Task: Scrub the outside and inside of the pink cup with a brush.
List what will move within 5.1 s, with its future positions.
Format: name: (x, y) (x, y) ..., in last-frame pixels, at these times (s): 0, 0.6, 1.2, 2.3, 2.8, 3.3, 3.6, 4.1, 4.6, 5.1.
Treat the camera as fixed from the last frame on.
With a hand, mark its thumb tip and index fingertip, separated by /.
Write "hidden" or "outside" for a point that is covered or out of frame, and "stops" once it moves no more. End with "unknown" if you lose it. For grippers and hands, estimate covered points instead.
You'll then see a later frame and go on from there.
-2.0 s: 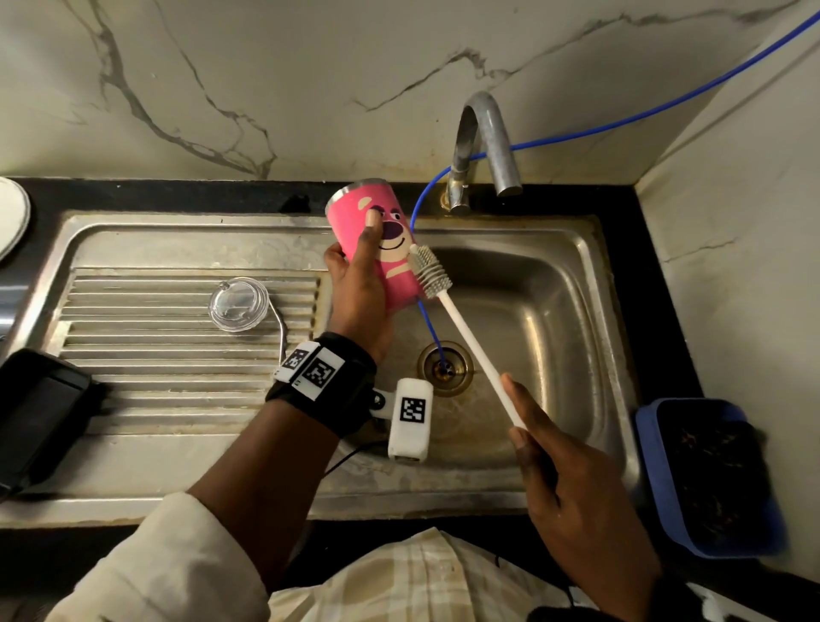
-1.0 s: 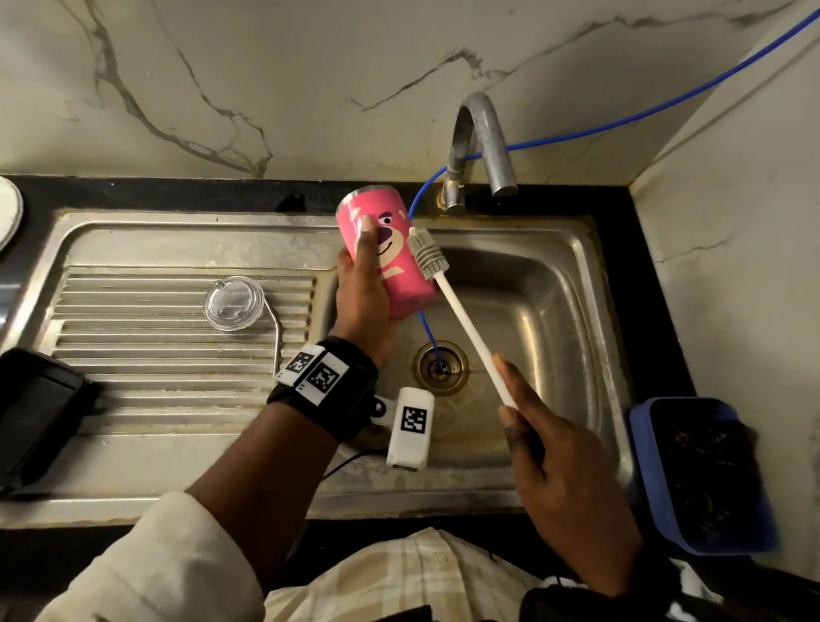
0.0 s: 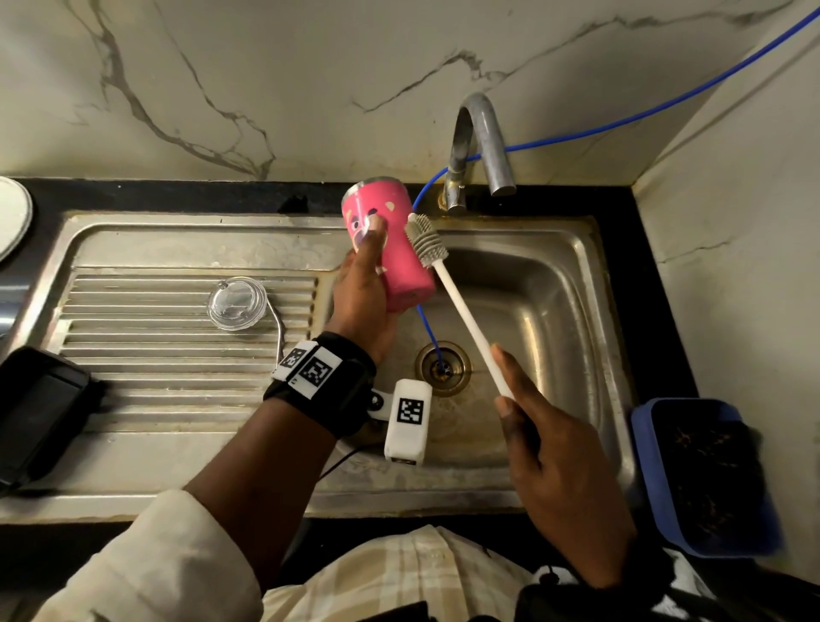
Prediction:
pink cup: (388, 242) (361, 238) (384, 247) (367, 246) (372, 251) (379, 248) (379, 250) (390, 254) (377, 244) (373, 245)
white bottle brush: (469, 322) (463, 350) (463, 326) (461, 345) (455, 337) (460, 334) (460, 338) (468, 332) (465, 336) (464, 347)
left hand: (381, 226)/(398, 232) (375, 219)/(361, 238) (383, 229)/(392, 241) (359, 228)/(371, 245) (368, 227)/(381, 247) (385, 229)/(381, 245) (382, 230)/(388, 245) (389, 234)/(397, 250) (371, 222)/(370, 240) (358, 228)/(372, 242)
right hand: (502, 409)/(500, 346) (496, 437)/(494, 370) (494, 410)/(495, 347) (493, 426)/(489, 364) (492, 418)/(490, 356) (495, 415)/(492, 352) (495, 417)/(492, 355) (498, 410)/(495, 349) (500, 422)/(498, 357) (498, 429)/(496, 364)

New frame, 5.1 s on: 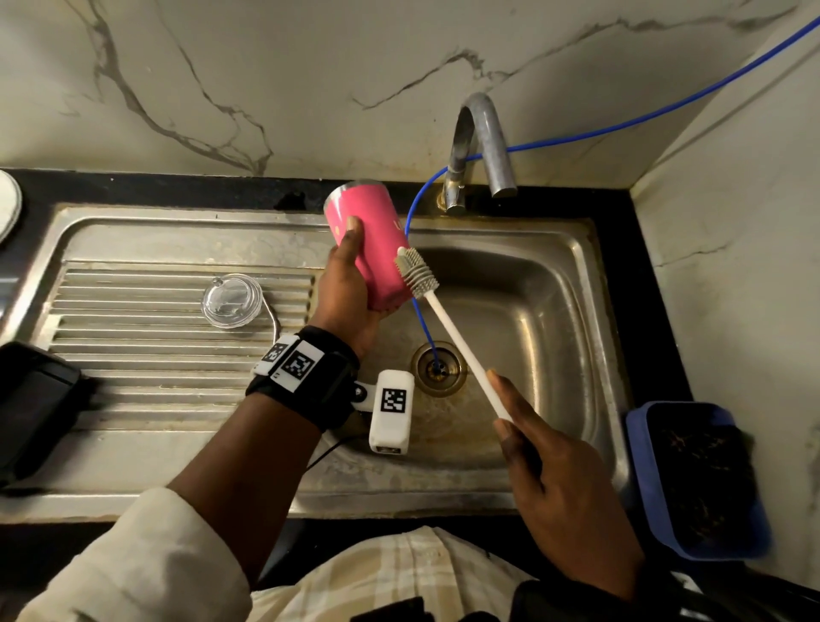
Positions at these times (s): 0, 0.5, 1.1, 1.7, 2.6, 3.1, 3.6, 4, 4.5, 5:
white bottle brush: (463, 349) (466, 342) (463, 332) (464, 347) (458, 343) (467, 335) (470, 331) (463, 328) (465, 336) (467, 351)
left hand: (357, 227)/(370, 241) (362, 232)/(380, 244) (386, 232)/(392, 240) (371, 225)/(372, 236) (373, 220)/(353, 238) (381, 228)/(374, 238) (376, 227)/(381, 236) (390, 229)/(376, 240) (370, 222)/(373, 234) (356, 223)/(365, 235)
right hand: (496, 431)/(494, 367) (498, 424)/(495, 363) (494, 414)/(495, 353) (496, 431)/(493, 368) (492, 425)/(489, 363) (496, 412)/(495, 352) (498, 409)/(500, 347) (494, 407)/(493, 347) (496, 418)/(495, 358) (500, 432)/(498, 369)

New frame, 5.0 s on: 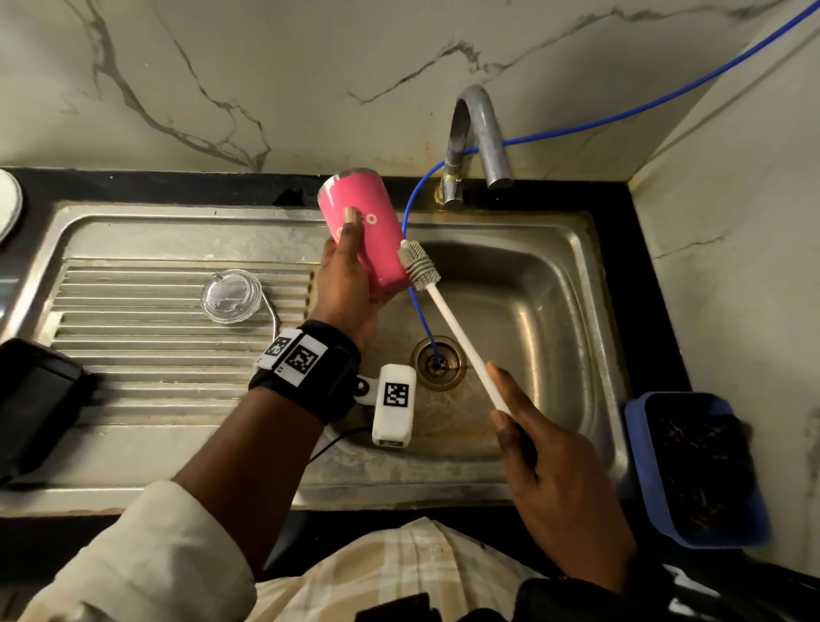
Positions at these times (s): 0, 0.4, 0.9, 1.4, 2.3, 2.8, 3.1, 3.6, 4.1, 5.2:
pink cup: (365, 232) (367, 236) (369, 237) (381, 236) (391, 251) (383, 248) (381, 251) (388, 252) (379, 246) (387, 252)
white bottle brush: (464, 341) (465, 344) (469, 340) (473, 329) (470, 321) (468, 328) (469, 331) (473, 324) (471, 332) (467, 324)
left hand: (353, 216)/(363, 229) (347, 220)/(370, 233) (365, 209)/(368, 234) (391, 226)/(389, 235) (394, 230)/(401, 244) (393, 223)/(375, 235) (389, 229)/(391, 239) (400, 231)/(372, 237) (378, 221)/(369, 233) (395, 233)/(385, 237)
right hand: (497, 421)/(495, 358) (496, 429)/(496, 367) (499, 420)/(499, 360) (501, 404)/(501, 344) (495, 401)/(497, 339) (497, 408)/(497, 348) (497, 409)/(497, 350) (498, 400)/(502, 342) (496, 412)/(495, 353) (493, 401)/(494, 342)

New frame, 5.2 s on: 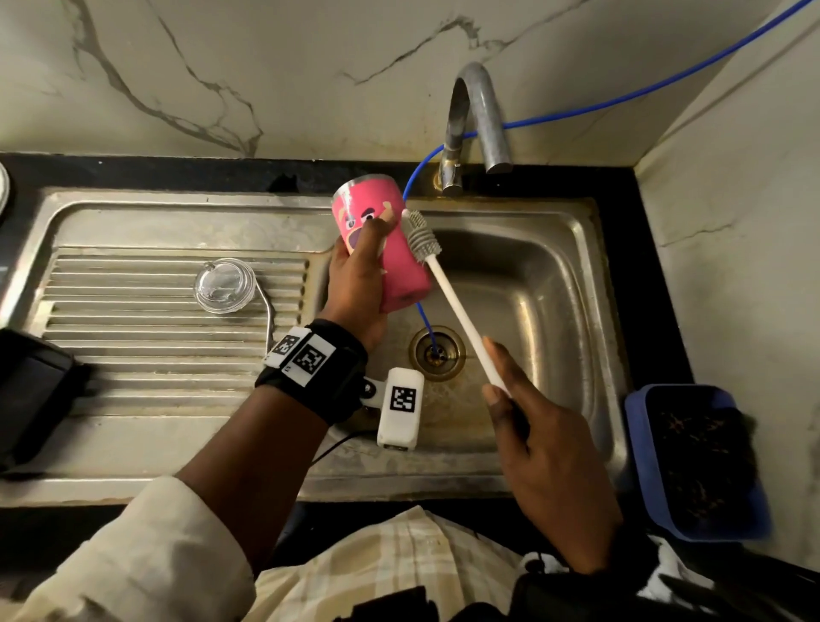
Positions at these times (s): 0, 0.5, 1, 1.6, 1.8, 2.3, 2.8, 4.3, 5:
pink cup: (382, 241) (377, 241) (353, 231) (362, 235) (371, 243) (427, 265) (442, 317) (405, 258) (429, 275)
white bottle brush: (464, 317) (460, 313) (456, 318) (463, 326) (465, 299) (473, 227) (494, 255) (473, 318) (483, 297)
left hand: (390, 221)/(380, 225) (396, 222)/(381, 233) (371, 203)/(371, 221) (360, 208)/(369, 224) (359, 214)/(382, 229) (428, 272)/(403, 261) (450, 356)/(451, 274) (426, 303)/(400, 245) (438, 318)/(415, 252)
right hand: (490, 396)/(492, 335) (484, 390)/(487, 332) (488, 396)/(487, 337) (490, 396)/(489, 339) (475, 364)/(488, 314) (471, 260)/(466, 260) (509, 285)/(498, 308) (507, 396)/(497, 337) (509, 360)/(502, 306)

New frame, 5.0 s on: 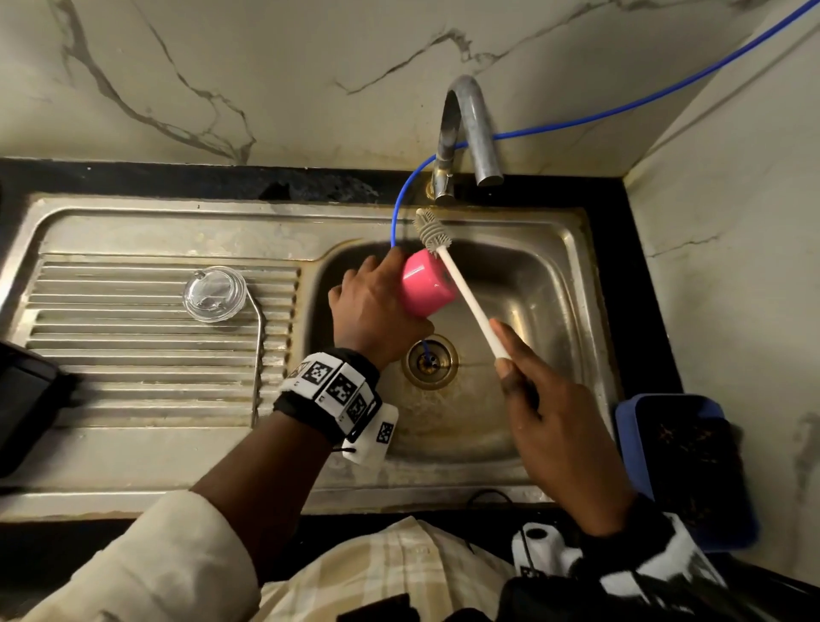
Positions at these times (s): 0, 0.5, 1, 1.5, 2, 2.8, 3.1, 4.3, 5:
pink cup: (420, 285) (399, 277) (393, 274) (392, 272) (385, 276) (380, 264) (395, 263) (394, 277) (399, 277)
white bottle brush: (474, 308) (471, 325) (465, 335) (455, 324) (451, 319) (453, 309) (463, 296) (463, 312) (454, 313)
left hand: (430, 328)/(407, 261) (406, 314)/(385, 253) (408, 314)/(378, 253) (425, 309)/(384, 258) (418, 294)/(370, 255) (416, 289)/(361, 248) (419, 303)/(380, 250) (393, 304)/(389, 251) (404, 312)/(382, 258)
right hand: (499, 371)/(492, 317) (496, 395)/(490, 340) (488, 412)/(486, 348) (482, 400)/(479, 337) (473, 392)/(471, 331) (484, 374)/(478, 319) (491, 355)/(486, 304) (489, 380)/(483, 324) (482, 381)/(479, 322)

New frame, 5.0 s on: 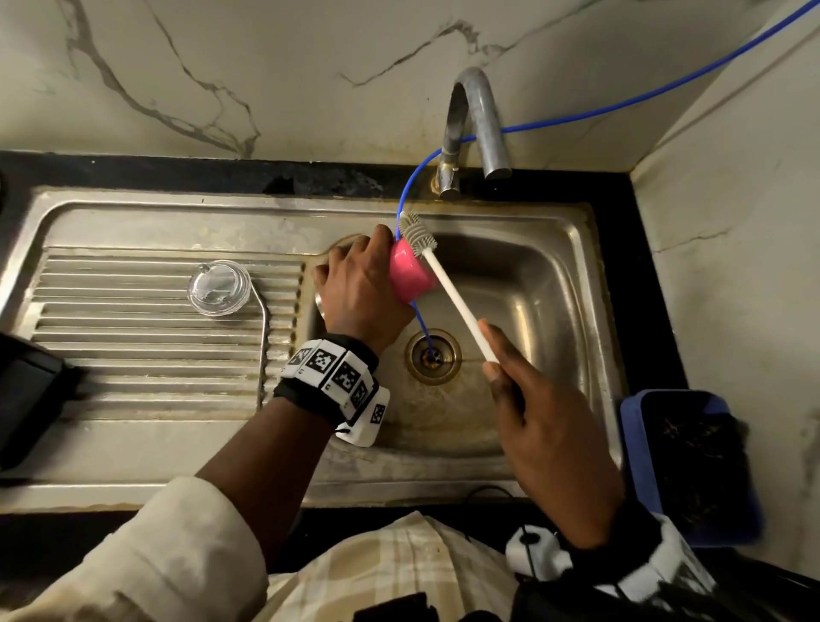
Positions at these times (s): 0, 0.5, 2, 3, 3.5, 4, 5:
pink cup: (405, 272) (407, 265) (392, 292) (416, 281) (425, 284) (426, 287) (418, 297)
white bottle brush: (461, 308) (469, 300) (466, 316) (513, 296) (517, 314) (516, 318) (515, 335)
left hand: (410, 307)/(388, 253) (432, 308)/(393, 255) (362, 249)/(412, 275) (385, 254)/(429, 266) (398, 261)/(450, 275) (395, 261)/(450, 276) (389, 256)/(444, 281)
right hand: (489, 375)/(486, 316) (492, 357)/(490, 306) (480, 296)/(465, 303) (519, 288)/(515, 324) (518, 299)/(514, 331) (519, 307)/(513, 338) (510, 324)/(517, 356)

